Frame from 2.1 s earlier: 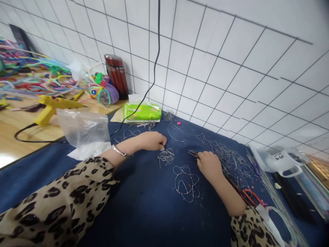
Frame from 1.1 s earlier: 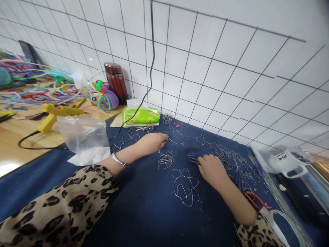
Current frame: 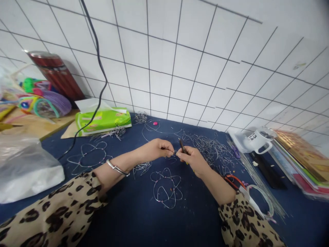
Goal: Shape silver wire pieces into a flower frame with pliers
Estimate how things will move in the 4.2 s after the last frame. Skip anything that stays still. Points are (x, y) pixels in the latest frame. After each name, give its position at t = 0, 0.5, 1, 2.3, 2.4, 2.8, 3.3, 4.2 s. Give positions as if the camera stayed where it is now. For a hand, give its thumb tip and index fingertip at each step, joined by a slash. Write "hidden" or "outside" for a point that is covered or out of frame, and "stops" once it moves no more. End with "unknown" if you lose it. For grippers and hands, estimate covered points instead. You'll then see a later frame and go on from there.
left hand: (172, 154)/(174, 155) (171, 153)/(172, 154) (173, 152)/(173, 152) (175, 151)/(175, 152) (175, 151)/(175, 152) (174, 152)/(176, 151) (173, 147)/(174, 146) (172, 145)/(176, 148)

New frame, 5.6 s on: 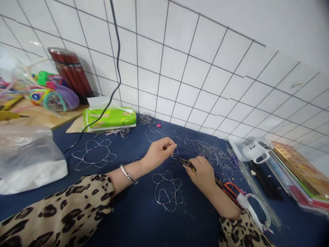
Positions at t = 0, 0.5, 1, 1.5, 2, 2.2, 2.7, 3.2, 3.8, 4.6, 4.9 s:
short silver wire piece: (175, 153) (177, 157) (177, 158) (178, 159) (179, 159) (179, 159) (180, 157) (180, 156) (181, 154) (181, 157) (180, 158)
left hand: (176, 146)/(174, 150) (178, 151)/(176, 154) (178, 153)/(177, 155) (178, 154)/(177, 156) (179, 155)/(178, 156) (180, 155)/(179, 155) (180, 155)/(179, 155) (179, 154)/(179, 154) (180, 152)/(179, 151) (181, 155)/(180, 157) (182, 155)/(179, 158)
right hand: (187, 166)/(189, 164) (185, 169)/(190, 170) (184, 169)/(191, 170) (186, 168)/(191, 170) (188, 168)/(194, 169) (189, 168)/(194, 169) (189, 167)/(194, 167) (189, 165)/(194, 167) (191, 164)/(196, 166) (184, 169)/(190, 171) (185, 168)/(191, 170)

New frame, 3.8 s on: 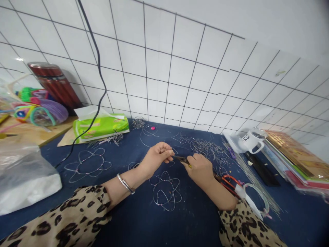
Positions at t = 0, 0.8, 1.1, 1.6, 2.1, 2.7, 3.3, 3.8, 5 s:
yellow-handled pliers: (185, 161) (181, 166) (182, 165) (181, 165) (181, 165) (181, 166) (183, 162) stops
short silver wire piece: (175, 153) (175, 156) (174, 157) (174, 159) (174, 158) (172, 159) (169, 156) (174, 158) (175, 158)
left hand: (173, 151)/(172, 151) (174, 154)/(174, 156) (174, 154)/(173, 157) (174, 153)/(171, 158) (174, 153)/(173, 155) (174, 153)/(176, 155) (168, 146)/(169, 148) (171, 149)/(171, 151) (170, 151)/(171, 153)
right hand: (185, 162)/(191, 163) (179, 168)/(186, 169) (180, 166)/(186, 167) (185, 165)/(187, 163) (181, 165)/(187, 166) (180, 168)/(185, 169) (183, 163)/(188, 163) stops

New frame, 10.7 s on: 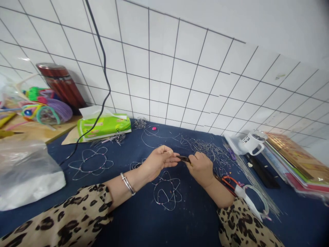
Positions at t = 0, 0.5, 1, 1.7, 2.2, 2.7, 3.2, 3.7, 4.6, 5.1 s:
yellow-handled pliers: (186, 159) (185, 161) (183, 163) (182, 163) (181, 165) (182, 164) (185, 161) (183, 161) stops
right hand: (187, 159)/(193, 162) (184, 162)/(190, 164) (181, 163)/(188, 164) (182, 164)/(188, 165) (181, 165)/(187, 166) (181, 165)/(187, 166) (185, 162)/(191, 163) (186, 162)/(191, 163) (183, 164)/(189, 165) (182, 164)/(188, 166)

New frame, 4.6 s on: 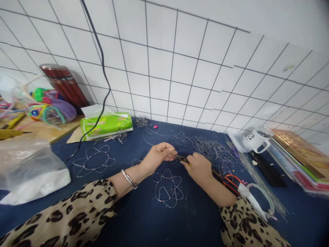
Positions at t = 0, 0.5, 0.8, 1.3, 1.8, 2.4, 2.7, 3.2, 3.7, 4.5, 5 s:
yellow-handled pliers: (185, 160) (184, 161) (185, 161) (186, 160) (184, 163) (184, 164) (182, 165) (180, 166) (179, 169) (176, 170) (175, 171)
short silver wire piece: (175, 155) (175, 155) (174, 156) (178, 158) (179, 165) hidden hidden hidden hidden hidden hidden
silver wire flower frame: (168, 187) (168, 187) (168, 187) (168, 187) (168, 187) (168, 187) (167, 187) (162, 196) (162, 197) (165, 197) (166, 197)
left hand: (173, 149)/(174, 149) (174, 149)/(174, 150) (173, 148)/(173, 148) (179, 157)/(179, 158) (181, 165)/(177, 159) (162, 174)/(166, 167) (162, 177)/(163, 175) (164, 179)/(166, 173) (164, 182)/(160, 180) (163, 182)/(162, 177) (164, 180)/(163, 176)
right hand: (184, 162)/(190, 163) (183, 162)/(190, 164) (183, 163)/(188, 164) (181, 162)/(183, 163) (179, 166)/(180, 165) (178, 166)/(179, 169) (176, 167)/(177, 170) (175, 169)/(176, 171) (175, 171)/(177, 173) (173, 173)/(175, 175) (173, 175)/(175, 177)

